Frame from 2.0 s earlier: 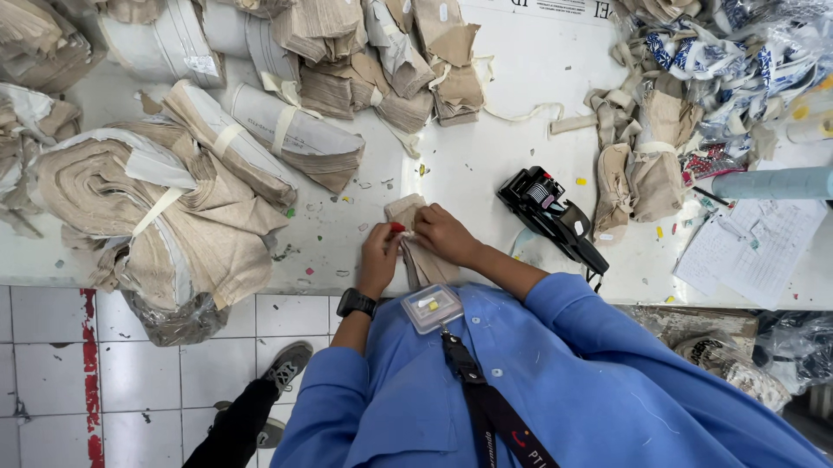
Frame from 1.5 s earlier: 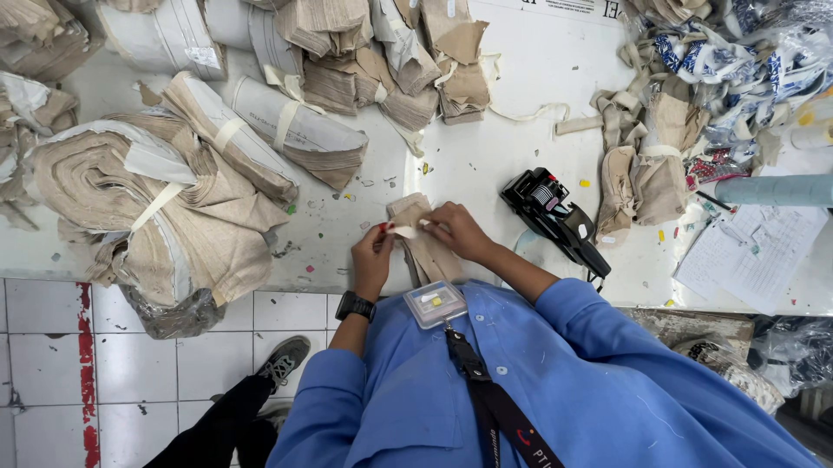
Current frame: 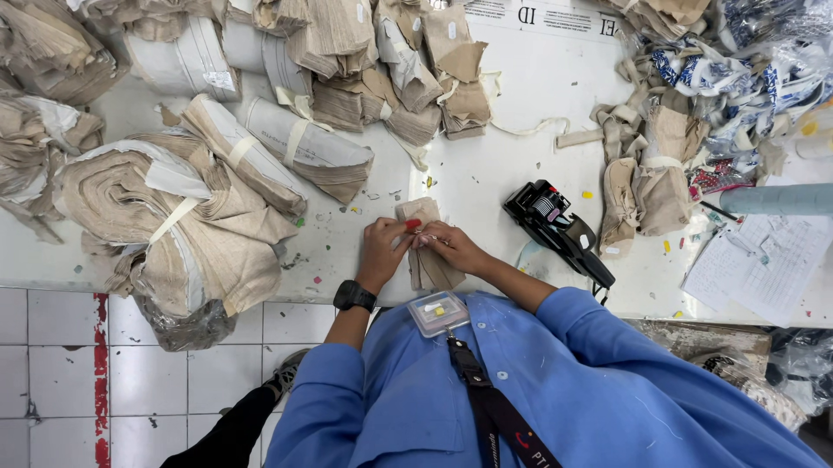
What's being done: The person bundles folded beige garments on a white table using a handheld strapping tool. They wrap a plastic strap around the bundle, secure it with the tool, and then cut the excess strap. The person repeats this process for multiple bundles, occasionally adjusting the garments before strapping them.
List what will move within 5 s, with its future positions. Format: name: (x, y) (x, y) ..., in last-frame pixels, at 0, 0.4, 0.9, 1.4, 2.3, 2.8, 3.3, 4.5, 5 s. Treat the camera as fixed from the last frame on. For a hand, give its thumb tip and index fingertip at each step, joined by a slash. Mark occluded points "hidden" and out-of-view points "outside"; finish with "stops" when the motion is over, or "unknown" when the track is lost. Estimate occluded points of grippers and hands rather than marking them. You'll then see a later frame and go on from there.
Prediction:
small beige fabric bundle: (427, 244) (427, 241) (423, 237) (424, 233) (430, 247) (424, 242) (426, 239) (426, 204) (615, 43)
left hand: (414, 235)/(418, 232) (419, 245)/(416, 248) (418, 209)/(414, 202) (413, 225)/(413, 228) (408, 215)/(416, 231) (420, 234)/(421, 222) (422, 250)/(411, 247) (414, 194)/(403, 188) unknown
right hand: (419, 236)/(412, 245) (426, 237)/(423, 230) (416, 249)/(422, 247) (427, 236)/(438, 236) (425, 231)/(424, 245) (427, 239)/(427, 245) (428, 247)/(427, 242) (430, 197)/(442, 189) outside

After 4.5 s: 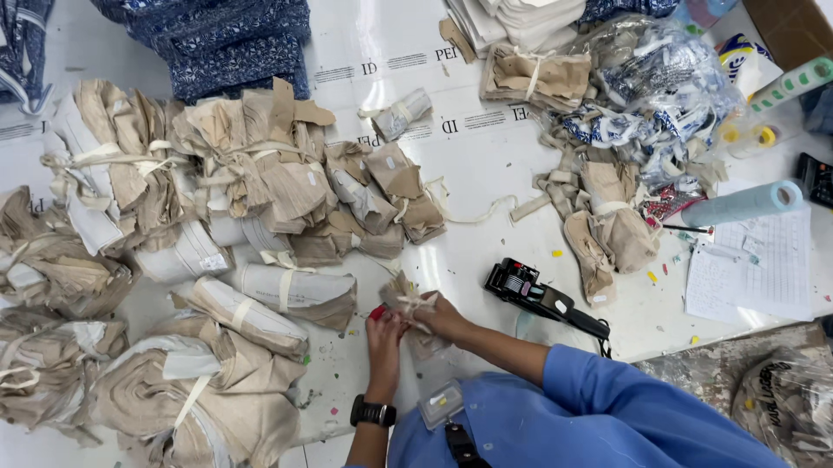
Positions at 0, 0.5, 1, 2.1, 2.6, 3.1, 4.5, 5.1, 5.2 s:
small beige fabric bundle: (413, 312) (527, 136) stops
small beige fabric bundle with grey paper and cream tie: (401, 116) (401, 116) (423, 135) (402, 327) (419, 329) (427, 339) (441, 339) (449, 377) (457, 383)
right hand: (408, 312)/(420, 297) (438, 125)/(437, 106) (411, 120)/(435, 113) (473, 294)/(486, 262) (435, 375)/(434, 321) (446, 363)/(438, 327) (444, 343)/(436, 329) (446, 413)/(457, 371) (450, 410)/(458, 379)

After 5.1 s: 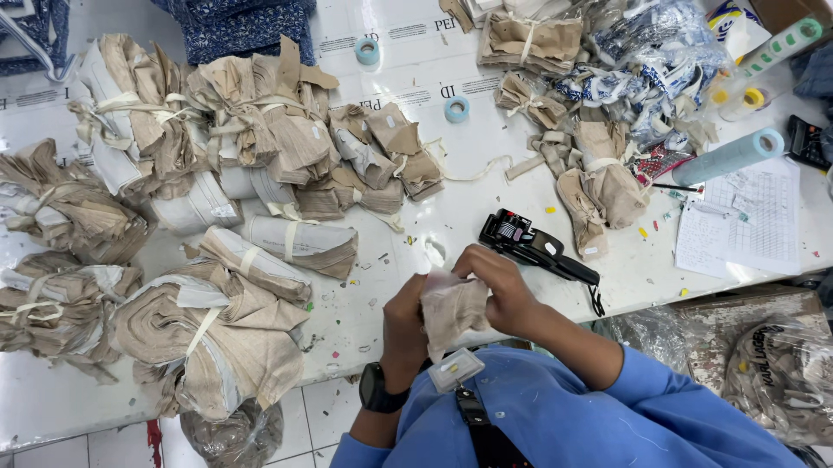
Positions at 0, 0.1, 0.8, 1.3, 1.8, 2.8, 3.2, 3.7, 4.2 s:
small beige fabric bundle with grey paper and cream tie: (452, 309) (460, 314) (412, 278) (434, 295) (441, 299) (432, 295) (451, 305) (441, 303) (438, 306)
black handheld labeling/strapping tool: (536, 247) (536, 247) (536, 247) (536, 247) (536, 247) (536, 247) (536, 247) (517, 278) (524, 340)
left hand: (456, 304)/(443, 280) (473, 337)/(462, 298) (424, 283)/(400, 272) (423, 297)/(383, 292) (455, 305)/(451, 307) (423, 291)/(420, 276) (465, 311)/(455, 285) (457, 309)/(457, 306) (451, 310)/(456, 306)
right hand: (448, 310)/(458, 281) (452, 311)/(459, 288) (432, 301)/(440, 287) (454, 286)/(448, 281) (472, 302)/(474, 295) (444, 327)/(431, 298) (522, 291)/(539, 271) (535, 314)/(546, 303) (553, 363)/(548, 342)

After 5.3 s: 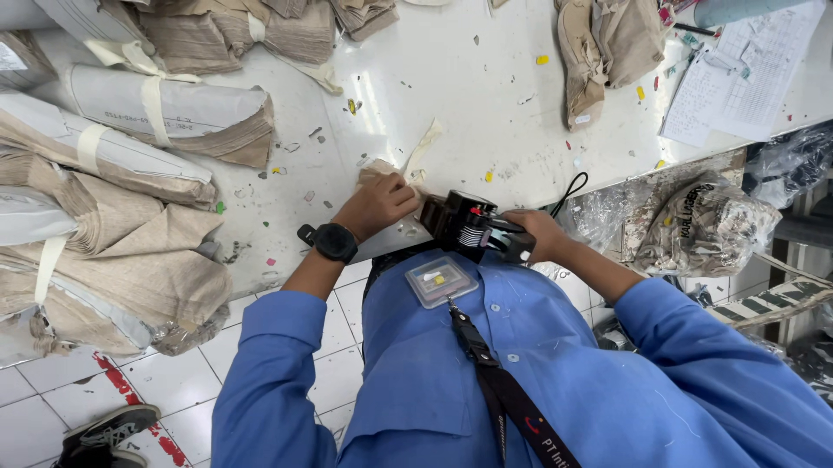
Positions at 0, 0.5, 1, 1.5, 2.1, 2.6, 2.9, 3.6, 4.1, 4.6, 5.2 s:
black handheld labeling/strapping tool: (482, 229) (490, 229) (485, 232) (497, 232) (495, 231) (489, 230) (495, 230) (501, 224) (486, 221) (500, 224) (499, 221)
right hand: (499, 255)/(494, 224) (505, 258)/(495, 223) (509, 263)/(503, 228) (516, 263)/(514, 236) (521, 253)/(515, 228) (510, 259)/(502, 226) (518, 259)/(505, 228) (530, 257)/(515, 220) (513, 251)/(503, 222) (530, 248)/(529, 226) (529, 250)/(528, 227)

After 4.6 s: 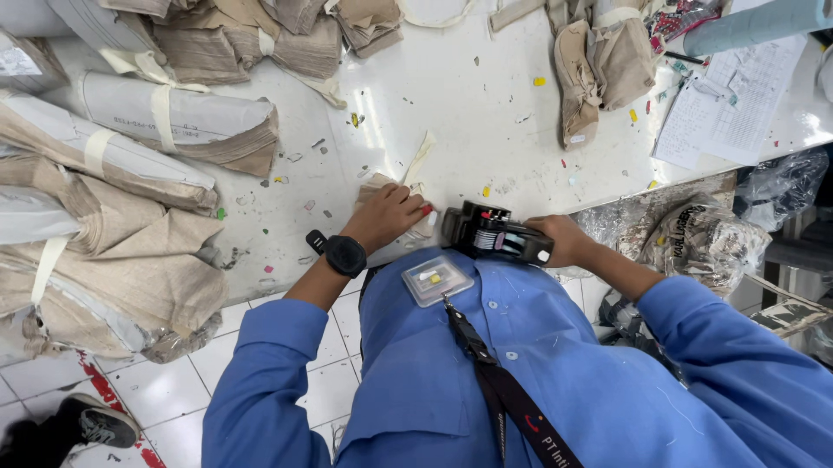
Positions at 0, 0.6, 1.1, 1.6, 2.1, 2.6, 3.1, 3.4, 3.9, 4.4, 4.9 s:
black handheld labeling/strapping tool: (497, 235) (496, 232) (498, 236) (486, 236) (495, 236) (491, 230) (492, 229) (489, 232) (505, 228) (502, 225) (510, 166)
right hand: (526, 260)/(526, 238) (526, 262)/(525, 240) (524, 263)/(519, 239) (514, 264)/(505, 233) (525, 260)/(525, 238) (519, 260)/(506, 228) (527, 256)/(514, 227) (524, 256)/(512, 229) (526, 260)/(520, 237) (525, 256)/(528, 236) (452, 233)/(473, 180)

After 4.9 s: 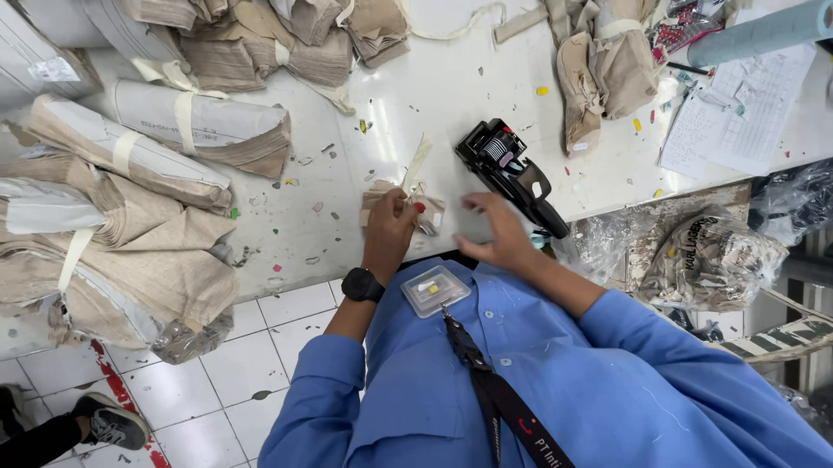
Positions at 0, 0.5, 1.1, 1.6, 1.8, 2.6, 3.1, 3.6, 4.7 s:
small beige fabric bundle with grey paper and cream tie: (402, 208) (400, 211) (400, 213) (417, 224) (420, 222) (422, 227) (418, 226) stops
black handheld labeling/strapping tool: (510, 174) (510, 174) (510, 174) (510, 174) (510, 174) (503, 168) (514, 257) (509, 254) (516, 260)
left hand: (414, 213)/(413, 209) (416, 226)/(401, 207) (391, 202)/(379, 184) (392, 201)/(382, 190) (404, 205)/(398, 203) (445, 228)/(442, 233) (441, 222)/(436, 231) (446, 224)/(436, 233) (438, 222)/(433, 233)
right hand: (453, 238)/(472, 187) (422, 229)/(431, 206) (425, 261)/(412, 227) (448, 264)/(433, 240) (440, 269)/(428, 241) (509, 219)/(524, 208) (545, 280)/(541, 257) (535, 280)/(528, 254) (543, 284)/(536, 259)

